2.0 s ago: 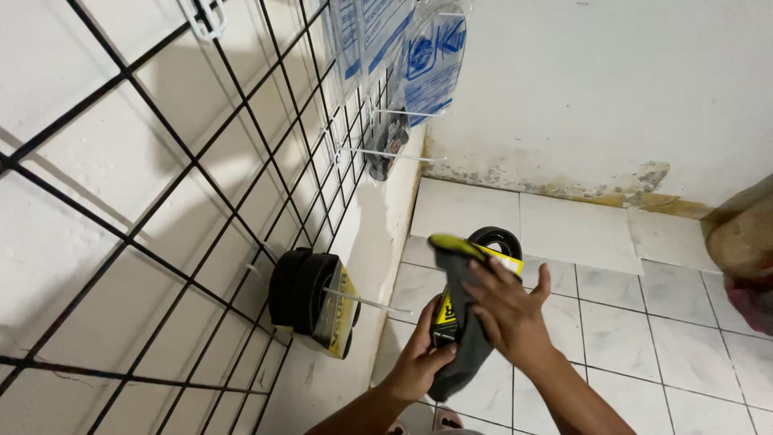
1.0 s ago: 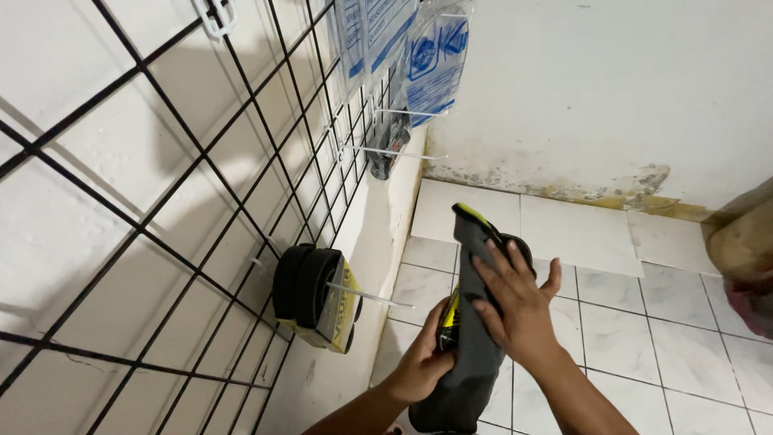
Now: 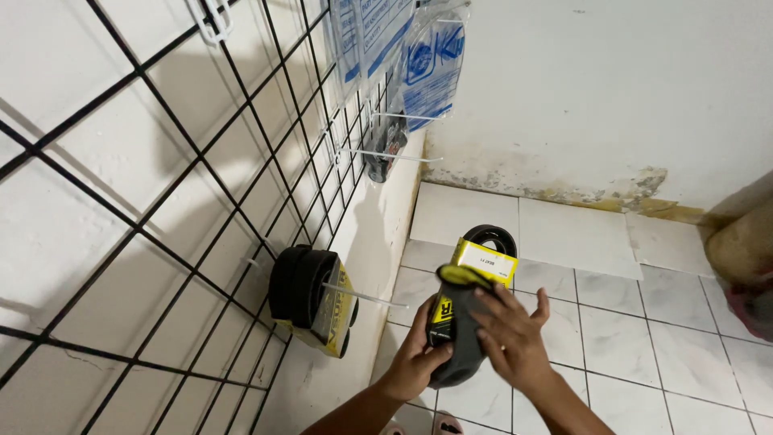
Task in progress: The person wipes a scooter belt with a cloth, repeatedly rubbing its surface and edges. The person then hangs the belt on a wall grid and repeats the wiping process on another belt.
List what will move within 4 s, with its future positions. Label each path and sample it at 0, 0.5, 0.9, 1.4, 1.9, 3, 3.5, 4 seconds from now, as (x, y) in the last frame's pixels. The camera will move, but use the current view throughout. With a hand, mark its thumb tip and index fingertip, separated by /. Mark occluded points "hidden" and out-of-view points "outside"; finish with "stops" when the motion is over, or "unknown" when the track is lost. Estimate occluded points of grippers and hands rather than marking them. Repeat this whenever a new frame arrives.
scooter belt in yellow sleeve: (473, 284) (460, 274) (462, 281) (474, 297) (494, 262) (471, 251) (483, 255) (471, 256)
grey and yellow cloth: (465, 324) (448, 364) (485, 324) (493, 335) (491, 348) (474, 333) (497, 286) (493, 281)
left hand: (449, 351)/(445, 295) (441, 345)/(431, 289) (453, 348)/(440, 295) (458, 366)/(446, 301) (475, 317)/(460, 269) (464, 308)/(445, 264) (471, 316)/(454, 271) (467, 314)/(448, 269)
right hand: (478, 332)/(470, 312) (467, 362)/(457, 342) (475, 330)/(495, 285) (511, 296)/(521, 255) (509, 304)/(516, 268) (483, 311)/(486, 274) (507, 271)/(508, 239) (502, 269)/(504, 236)

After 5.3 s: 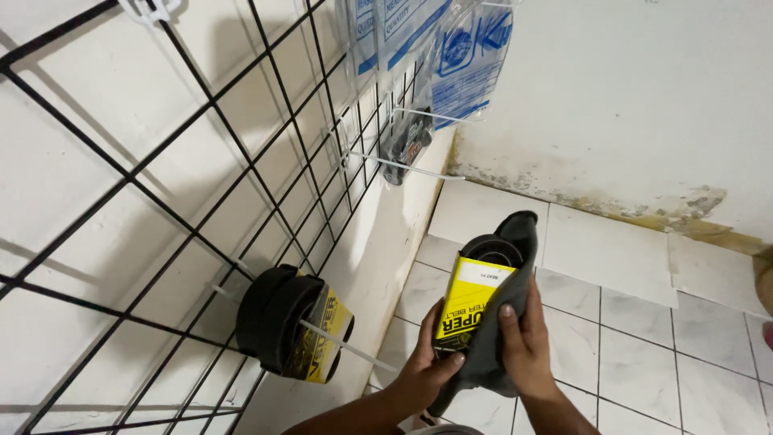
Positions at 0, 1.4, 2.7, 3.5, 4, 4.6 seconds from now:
scooter belt in yellow sleeve: (478, 295) (426, 319) (422, 297) (426, 317) (425, 318) (419, 299)
grey and yellow cloth: (498, 314) (446, 359) (426, 371) (449, 345) (452, 339) (422, 350)
left hand: (460, 363)/(444, 301) (403, 385)/(394, 324) (398, 362)/(386, 305) (398, 378)/(391, 320) (397, 380)/(392, 321) (396, 366)/(385, 311)
right hand: (507, 311)/(522, 272) (463, 334)/(461, 306) (428, 358)/(440, 322) (468, 321)/(467, 300) (467, 321)/(472, 292) (412, 379)/(422, 339)

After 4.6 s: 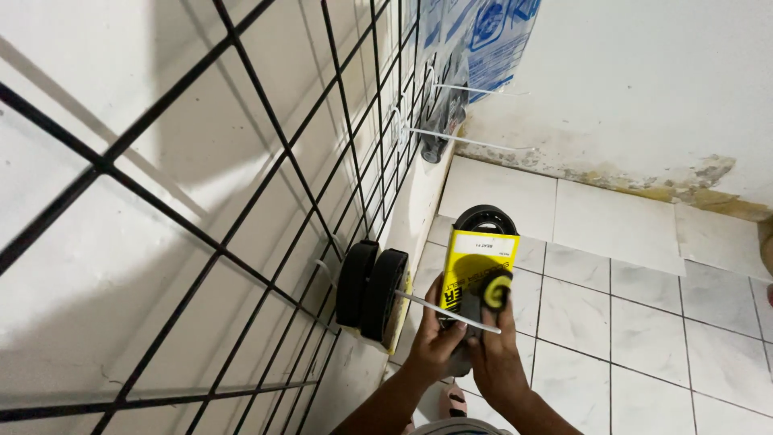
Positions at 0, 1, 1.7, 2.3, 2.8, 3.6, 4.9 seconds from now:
scooter belt in yellow sleeve: (478, 263) (488, 269) (499, 272) (485, 298) (489, 294) (499, 279) (492, 292)
grey and yellow cloth: (481, 312) (466, 308) (466, 309) (500, 301) (498, 299) (473, 305) (509, 306)
left hand: (462, 327)/(444, 277) (455, 342)/(460, 320) (464, 345)/(465, 312) (471, 346)/(468, 302) (470, 342)/(463, 322) (457, 345)/(459, 324) (469, 348)/(464, 318)
right hand: (473, 340)/(480, 302) (455, 348)/(445, 319) (465, 343)/(453, 311) (490, 285)/(480, 262) (500, 277)/(490, 262) (461, 322)/(453, 313) (541, 254)/(528, 242)

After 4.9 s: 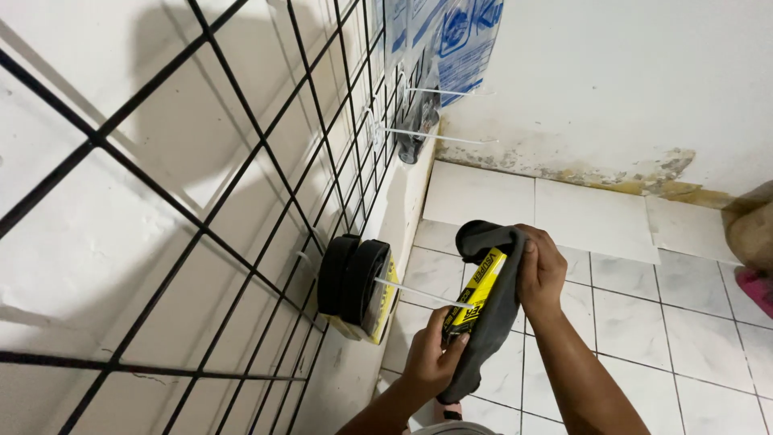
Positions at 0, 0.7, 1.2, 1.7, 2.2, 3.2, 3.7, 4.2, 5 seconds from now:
scooter belt in yellow sleeve: (482, 284) (476, 282) (484, 289) (483, 292) (478, 282) (474, 273) (469, 267) (467, 265) (468, 274)
grey and yellow cloth: (499, 296) (499, 282) (506, 288) (508, 295) (502, 295) (508, 293) (498, 295) (482, 334) (474, 301)
left hand: (463, 340)/(456, 311) (459, 337)/(450, 309) (460, 339)/(455, 291) (458, 336)/(459, 290) (458, 333)/(450, 290) (461, 333)/(443, 284) (456, 327)/(434, 280) (461, 324)/(429, 272) (447, 302)/(461, 270)
right hand: (527, 243)/(513, 232) (529, 253)/(502, 250) (525, 256)/(516, 236) (520, 255)/(510, 241) (529, 249)/(519, 231) (511, 285)/(501, 269) (502, 289)/(492, 266) (486, 310)/(496, 283) (479, 310)/(480, 270)

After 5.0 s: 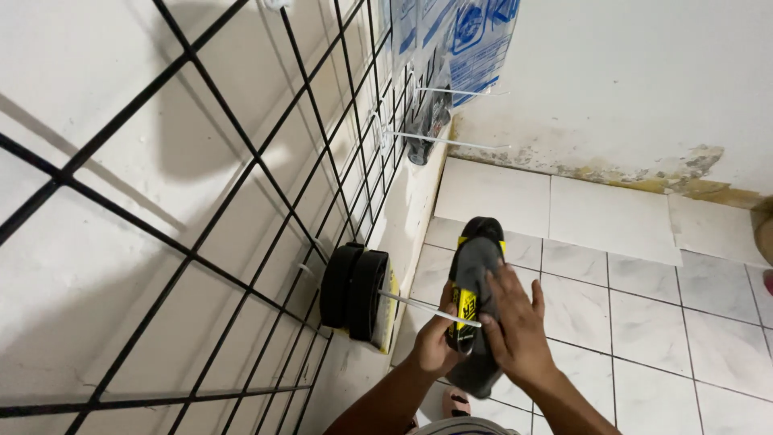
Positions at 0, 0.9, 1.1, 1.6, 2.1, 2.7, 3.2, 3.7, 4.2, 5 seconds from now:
scooter belt in yellow sleeve: (476, 280) (464, 275) (478, 283) (478, 280) (471, 280) (460, 276) (466, 282) (477, 296) (480, 287) (467, 274)
grey and yellow cloth: (481, 308) (446, 322) (456, 297) (447, 312) (441, 326) (447, 328) (459, 331) (476, 324) (457, 312) (456, 340)
left hand: (453, 308)/(468, 276) (434, 304)/(453, 290) (442, 306)/(465, 296) (442, 310)/(459, 298) (437, 313)/(453, 304) (429, 305)/(451, 296) (434, 307)/(451, 295) (445, 307)/(469, 294) (444, 314)/(458, 310) (441, 341)/(456, 327)
right hand: (486, 318)/(488, 277) (436, 362)/(434, 319) (460, 337)/(456, 298) (460, 351)/(445, 321) (451, 368)/(435, 335) (464, 367)/(452, 331) (454, 374)/(444, 331) (470, 318)/(465, 269) (470, 338)/(461, 302) (478, 363)/(467, 328)

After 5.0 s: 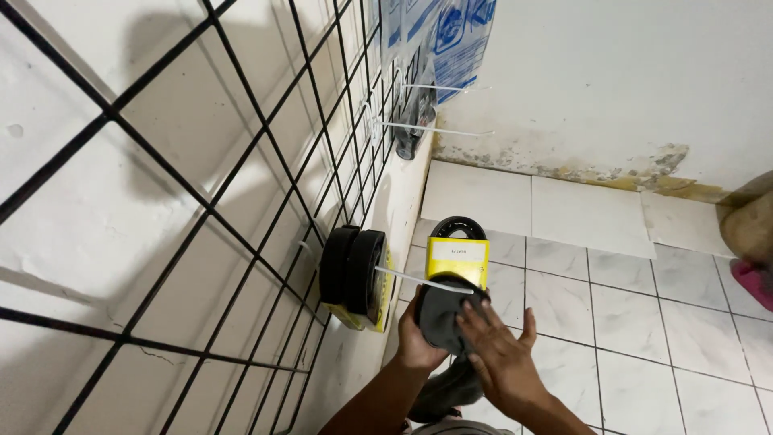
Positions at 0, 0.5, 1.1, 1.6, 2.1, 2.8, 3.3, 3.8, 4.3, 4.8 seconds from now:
scooter belt in yellow sleeve: (457, 271) (475, 286) (475, 288) (456, 304) (447, 291) (453, 272) (460, 278) (449, 290) (447, 291) (454, 283)
grey and yellow cloth: (449, 332) (463, 320) (462, 316) (465, 316) (463, 332) (427, 331) (455, 327) (463, 332) (464, 341) (480, 338)
left hand: (433, 338)/(447, 323) (442, 339)/(457, 312) (443, 336)/(460, 349) (438, 325)/(445, 296) (427, 327)/(432, 294) (427, 368)/(439, 346) (440, 383)/(446, 348) (447, 331)/(444, 300) (434, 331)/(429, 282) (464, 317)/(444, 275)
right hand: (472, 354)/(460, 320) (446, 332)/(456, 278) (441, 333)/(456, 280) (456, 309)/(475, 254) (461, 336)/(472, 287) (422, 367)/(413, 329) (444, 327)/(442, 277) (467, 294)/(472, 245) (470, 307)/(457, 285) (506, 296)/(484, 291)

